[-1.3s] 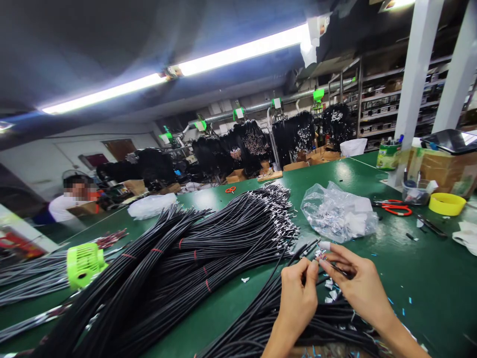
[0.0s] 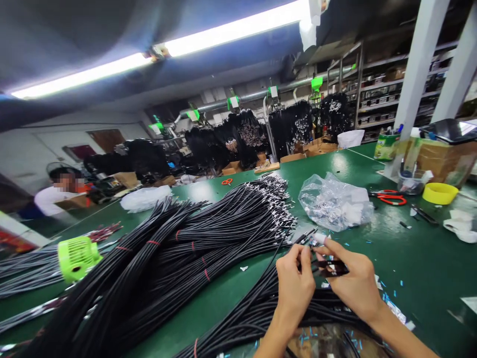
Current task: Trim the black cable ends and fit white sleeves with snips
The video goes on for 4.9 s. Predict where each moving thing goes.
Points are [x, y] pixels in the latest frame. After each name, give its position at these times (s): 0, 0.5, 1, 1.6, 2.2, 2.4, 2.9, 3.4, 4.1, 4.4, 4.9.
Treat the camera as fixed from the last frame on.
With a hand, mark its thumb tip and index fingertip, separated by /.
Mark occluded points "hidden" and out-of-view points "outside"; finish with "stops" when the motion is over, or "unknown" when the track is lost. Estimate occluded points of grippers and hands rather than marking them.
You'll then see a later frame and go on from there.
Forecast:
black thread snips: [332, 267] [344, 259] [356, 256] [348, 256] [341, 252] [343, 253] [344, 256] [336, 264] [348, 253] [349, 256] [345, 258]
left hand: [309, 248]/[315, 264] [312, 248]/[314, 269] [313, 250]/[317, 262] [318, 254]/[318, 266] [316, 255]/[314, 265] [315, 257]/[315, 268] [308, 249]/[308, 263] [313, 251]/[314, 263] [322, 257]/[325, 277] [318, 252]/[320, 276] [323, 257]/[324, 275]
right hand: [328, 259]/[318, 241] [325, 254]/[324, 233] [332, 247]/[335, 231] [330, 251]/[324, 231] [324, 251]/[322, 239] [324, 252]/[323, 241] [328, 256]/[327, 236] [327, 262]/[316, 242] [329, 248]/[323, 242] [327, 248]/[323, 237] [329, 255]/[323, 242]

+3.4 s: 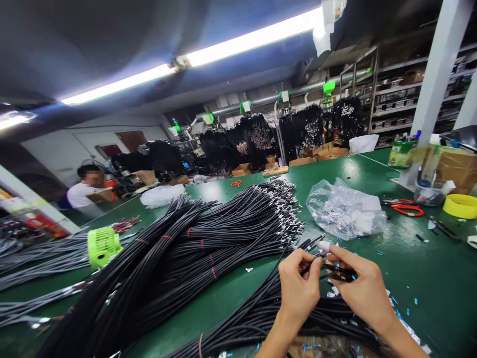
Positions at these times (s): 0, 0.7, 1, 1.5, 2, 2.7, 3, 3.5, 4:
black thread snips: [341, 272] [354, 262] [354, 266] [350, 267] [350, 270] [355, 261] [352, 263] stops
left hand: [317, 258]/[317, 270] [326, 264]/[329, 285] [322, 258]/[324, 283] [327, 264]/[328, 282] [318, 255]/[320, 278] [325, 266]/[330, 274] [317, 257]/[324, 273] [316, 255]/[321, 277] [319, 256]/[321, 278]
right hand: [331, 270]/[320, 249] [333, 255]/[328, 249] [331, 255]/[328, 243] [333, 262]/[327, 249] [332, 261]/[328, 246] [333, 252]/[330, 244] [331, 256]/[329, 243] [330, 259]/[326, 246] [328, 260]/[322, 246]

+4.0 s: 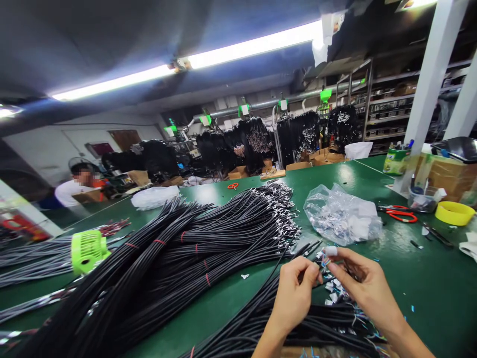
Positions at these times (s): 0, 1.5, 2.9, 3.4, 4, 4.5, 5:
black thread snips: [352, 272] [355, 279] [352, 285] [356, 274] [356, 270] [355, 267] [354, 254]
black cable: [303, 273] [304, 280] [304, 280] [304, 276] [304, 274] [303, 273] [313, 274]
left hand: [319, 263]/[321, 286] [318, 267]/[321, 276] [318, 262]/[318, 275] [323, 274]/[325, 262] [322, 268]/[326, 266] [321, 277]/[322, 275] [322, 282]/[320, 276]
right hand: [329, 267]/[322, 253] [327, 272]/[326, 267] [327, 273]/[322, 255] [331, 264]/[328, 254] [331, 263]/[327, 253] [332, 258]/[329, 251] [335, 248]/[332, 245]

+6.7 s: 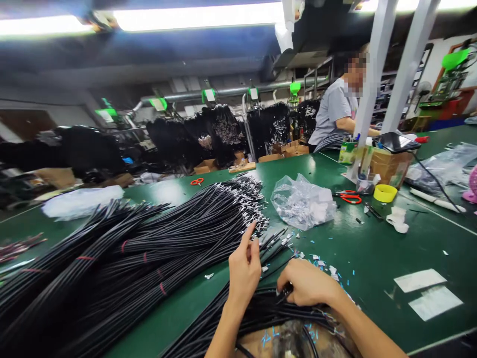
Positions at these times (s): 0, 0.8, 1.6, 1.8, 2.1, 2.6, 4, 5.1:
black thread snips: [285, 292] [299, 248] [292, 252] [293, 252] [293, 253] [295, 255] [296, 253] [289, 257]
black cable: [279, 296] [265, 256] [255, 258] [256, 258] [257, 257] [264, 258] [263, 261] [267, 264]
left hand: [260, 242]/[259, 225] [274, 251]/[278, 252] [265, 248]/[266, 256] [265, 248]/[266, 256] [265, 247]/[267, 255] [268, 247]/[264, 276] [277, 253]/[278, 267] [269, 258]/[278, 262]
right hand: [288, 293]/[279, 292] [284, 246]/[282, 240] [277, 249]/[275, 242] [277, 251]/[274, 246] [278, 251]/[275, 246] [281, 255]/[279, 254] [279, 255]/[280, 258] [278, 256]/[282, 262]

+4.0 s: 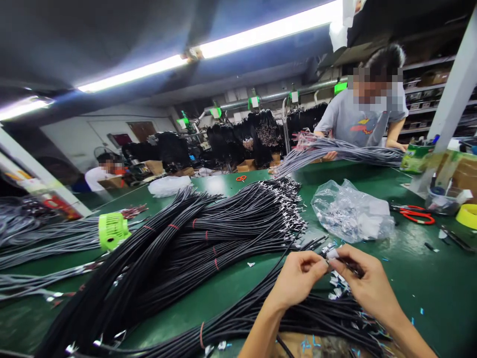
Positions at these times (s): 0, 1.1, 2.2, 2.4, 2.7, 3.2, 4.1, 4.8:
black thread snips: [350, 266] [341, 269] [359, 262] [346, 274] [360, 254] [363, 258] [359, 262] [353, 270]
black cable: [312, 265] [314, 269] [319, 272] [318, 271] [321, 271] [312, 259] [315, 267] [316, 264]
left hand: [330, 261]/[328, 275] [316, 264]/[326, 270] [333, 267]/[328, 277] [326, 266]/[328, 277] [324, 270]/[329, 279] [327, 256]/[329, 269] [328, 266]/[325, 274] [326, 264]/[332, 255]
right hand: [330, 263]/[331, 267] [327, 264]/[331, 272] [335, 257]/[332, 252] [333, 269]/[330, 263] [337, 261]/[335, 252] [335, 256]/[335, 245] [338, 254]/[332, 252] [338, 263]/[339, 271]

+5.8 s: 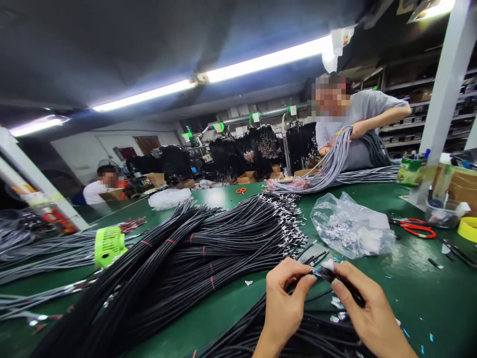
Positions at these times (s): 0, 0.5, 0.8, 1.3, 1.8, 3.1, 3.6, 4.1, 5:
black thread snips: [343, 284] [350, 292] [349, 292] [349, 291] [351, 290] [352, 288] [352, 281] [348, 272] [355, 277]
black cable: [300, 279] [301, 280] [301, 280] [301, 281] [302, 282] [313, 289] [314, 285] [312, 286] [316, 280]
left hand: [314, 275]/[317, 277] [317, 276]/[320, 278] [317, 277]/[322, 273] [316, 277]/[321, 271] [315, 276]/[314, 277] [327, 283]/[330, 308] [326, 287]/[329, 288] [323, 274]/[322, 302] [319, 274]/[316, 300]
right hand: [333, 282]/[324, 268] [330, 283]/[322, 274] [328, 281]/[317, 274] [329, 281]/[319, 271] [331, 281]/[323, 271] [329, 284]/[338, 295] [331, 275]/[340, 288] [329, 273]/[328, 291] [341, 264]/[346, 277]

